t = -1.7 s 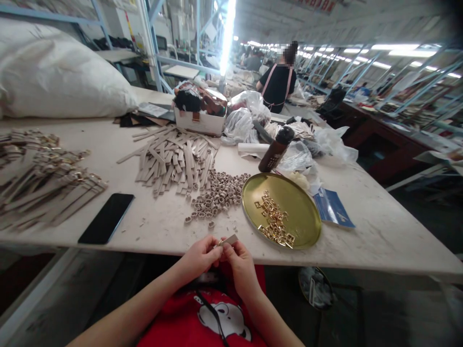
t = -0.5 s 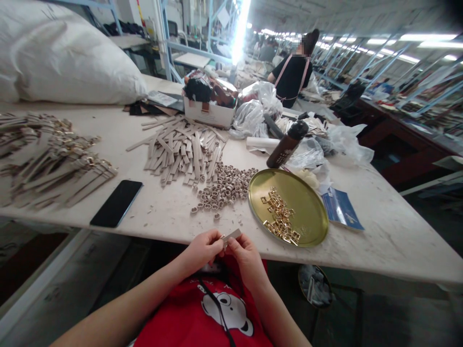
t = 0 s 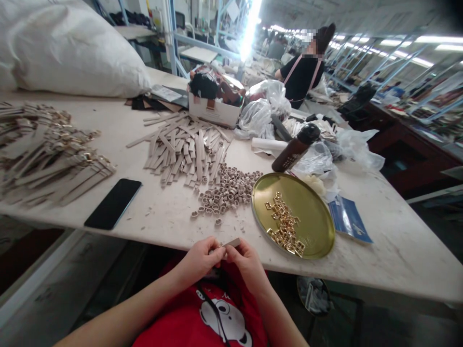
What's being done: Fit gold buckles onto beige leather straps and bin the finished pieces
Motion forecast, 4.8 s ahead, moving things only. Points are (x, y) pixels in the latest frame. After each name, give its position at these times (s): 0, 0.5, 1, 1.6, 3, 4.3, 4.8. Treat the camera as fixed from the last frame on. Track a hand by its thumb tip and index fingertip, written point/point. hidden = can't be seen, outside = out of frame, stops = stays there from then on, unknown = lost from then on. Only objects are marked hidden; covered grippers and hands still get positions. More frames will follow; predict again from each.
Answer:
beige leather strap: (230, 245) (228, 236) (224, 251) (202, 236) (220, 247) (217, 257) (215, 273)
gold buckle: (223, 250) (222, 240) hidden hidden (218, 250) hidden hidden
left hand: (226, 250)/(219, 258) (223, 240)/(216, 249) (221, 253)/(210, 256) (201, 237)/(199, 246) (215, 249)/(217, 244) (224, 261)/(221, 256) (224, 279)/(222, 274)
right hand: (226, 247)/(227, 252) (224, 239)/(223, 241) (218, 255)/(220, 259) (219, 224)/(216, 227) (227, 248)/(223, 248) (222, 254)/(223, 254) (221, 276)/(219, 281)

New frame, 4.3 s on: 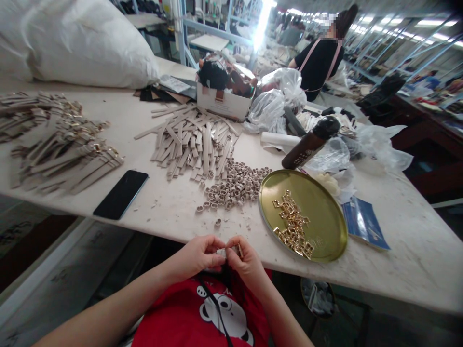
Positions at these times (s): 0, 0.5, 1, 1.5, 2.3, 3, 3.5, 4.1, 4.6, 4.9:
beige leather strap: (221, 254) (218, 268) (219, 271) (220, 273) (219, 279) (221, 275) (220, 275) hidden hidden hidden
beige leather strap: hidden hidden hidden hidden hidden hidden hidden hidden (178, 191) (149, 216)
left hand: (228, 259)/(225, 253) (227, 278)/(226, 271) (225, 284)/(229, 278) (227, 277)/(234, 267) (221, 282)/(212, 293) (229, 283)/(215, 290) (219, 285)/(209, 294) (173, 186)/(169, 181) (181, 175)/(180, 177) (154, 183)/(151, 181)
right hand: (226, 251)/(227, 251) (224, 273)/(222, 278) (225, 284)/(220, 282) (227, 276)/(220, 263) (225, 283)/(223, 283) (228, 276)/(222, 263) (228, 273)/(221, 259) (237, 228)/(233, 224) (239, 227)/(234, 224) (235, 229)/(232, 223)

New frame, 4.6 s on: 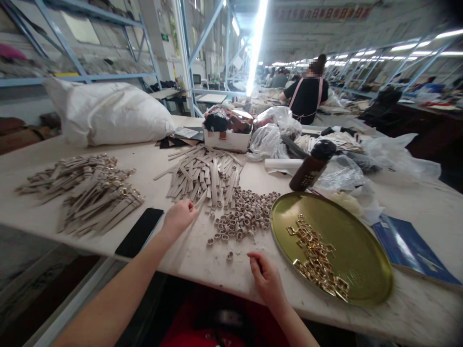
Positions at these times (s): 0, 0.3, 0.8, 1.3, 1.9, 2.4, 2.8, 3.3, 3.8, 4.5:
beige leather strap: (191, 224) (164, 251) (200, 326) (224, 282) (208, 328) (226, 303) (241, 273) (241, 264) (245, 270) (237, 282)
left hand: (193, 208)/(192, 210) (168, 220)/(167, 219) (215, 303)/(222, 298) (228, 280)/(229, 292) (229, 300)/(237, 306) (227, 305)/(226, 322) (242, 274)/(244, 274) (244, 267)/(243, 280) (249, 278)/(247, 282) (248, 292)/(240, 299)
right hand: (252, 260)/(247, 257) (248, 262)/(245, 256) (235, 260)/(232, 254) (244, 261)/(245, 266) (244, 273)/(243, 271) (238, 293)/(237, 289) (243, 281)/(244, 274) (290, 229)/(291, 229) (249, 283)/(245, 283) (248, 295)/(248, 288)

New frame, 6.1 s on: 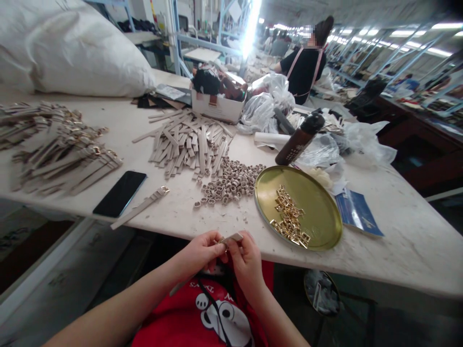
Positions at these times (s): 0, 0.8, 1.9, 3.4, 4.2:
beige leather strap: (221, 246) (219, 221) (220, 236) (218, 248) (219, 257)
left hand: (228, 246)/(221, 250) (222, 220)/(220, 228) (222, 239)/(219, 249) (222, 248)/(215, 249) (226, 264)/(226, 257)
right hand: (229, 241)/(231, 249) (238, 200)/(236, 200) (230, 230)/(228, 228) (224, 251)/(222, 252) (225, 260)/(224, 261)

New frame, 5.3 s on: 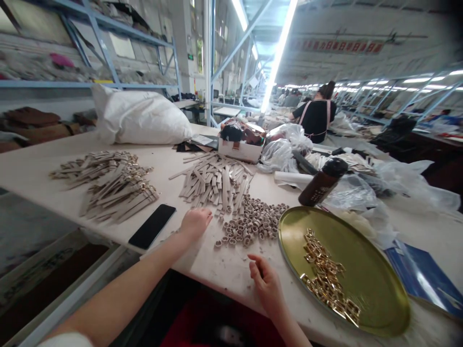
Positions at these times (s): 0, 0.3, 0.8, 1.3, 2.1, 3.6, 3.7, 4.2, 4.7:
beige leather strap: hidden hidden (217, 228) (236, 286) (238, 302) (228, 318) (226, 314) (222, 308) (222, 310)
heap of gold buckles: (326, 277) (326, 277) (326, 277) (326, 277) (326, 275) hidden (317, 273) stops
left hand: (211, 217)/(210, 216) (225, 209)/(220, 207) (216, 197)/(213, 197) (215, 286)/(208, 289) (255, 282)/(259, 279) (248, 284)/(246, 286) (246, 281)/(246, 285) (241, 279)/(248, 275) (240, 286)/(248, 281)
right hand: (252, 265)/(248, 259) (253, 264)/(248, 259) (258, 264)/(251, 260) (271, 273)/(269, 272) (307, 225)/(309, 221) (285, 245)/(281, 240) (271, 240)/(269, 240) (265, 242)/(265, 243) (269, 247)/(264, 245)

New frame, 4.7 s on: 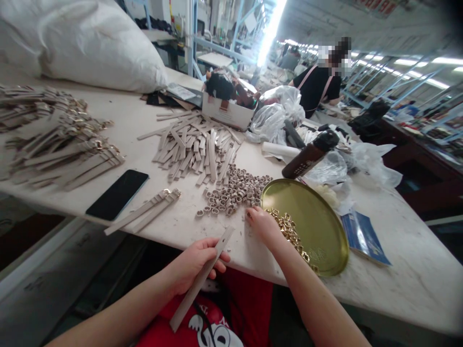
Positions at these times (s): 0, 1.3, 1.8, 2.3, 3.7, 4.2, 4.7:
beige leather strap: (202, 279) (229, 250) (230, 237) (229, 240) (223, 246) (230, 264) (230, 270)
gold buckle: hidden hidden hidden (236, 245) (240, 250) (226, 262) (222, 268)
left hand: (221, 255)/(229, 250) (237, 252)/(236, 239) (232, 240)/(229, 248) (236, 248)/(227, 252) (227, 249)/(224, 259) (227, 271)/(227, 274) (226, 276)/(218, 282)
right hand: (250, 216)/(245, 214) (236, 252)/(235, 252) (272, 211)/(270, 214) (236, 248)/(233, 247) (242, 251)/(242, 246) (232, 268)/(231, 268) (228, 274)/(230, 275)

